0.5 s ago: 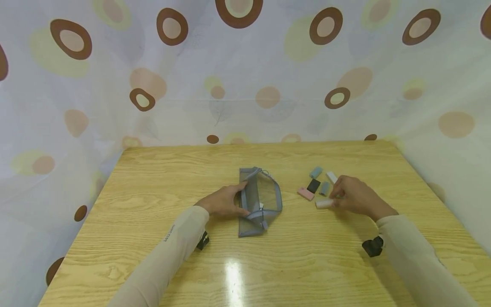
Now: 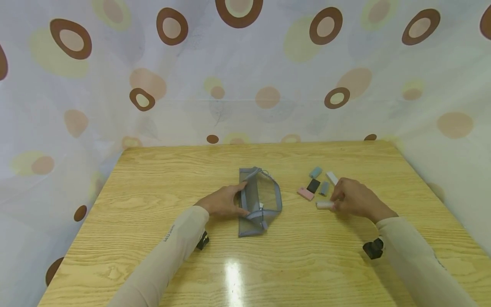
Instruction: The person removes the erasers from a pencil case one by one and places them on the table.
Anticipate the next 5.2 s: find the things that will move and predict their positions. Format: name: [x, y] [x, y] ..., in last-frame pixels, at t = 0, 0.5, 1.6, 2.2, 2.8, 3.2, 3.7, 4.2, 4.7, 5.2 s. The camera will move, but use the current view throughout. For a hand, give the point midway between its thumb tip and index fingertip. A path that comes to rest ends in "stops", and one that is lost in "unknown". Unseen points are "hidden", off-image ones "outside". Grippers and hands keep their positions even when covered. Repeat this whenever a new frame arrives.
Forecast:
right hand: [333, 205] [334, 205] [333, 204] [315, 191] [286, 194] [271, 200] [267, 203] stops

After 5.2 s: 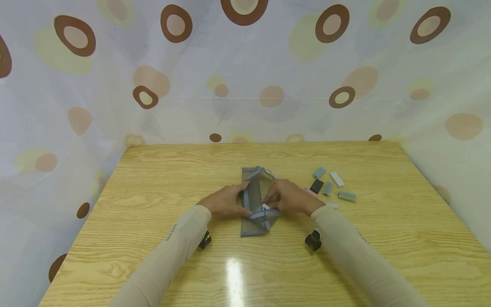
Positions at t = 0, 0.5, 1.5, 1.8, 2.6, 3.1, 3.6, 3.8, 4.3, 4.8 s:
white eraser: [265, 206] [266, 208] [272, 202] [277, 196] [296, 173] [297, 176] [300, 179] stops
right hand: [272, 204] [272, 205] [281, 198] [286, 191] [305, 171] [306, 174] [310, 177] [309, 178] [309, 181] [313, 183]

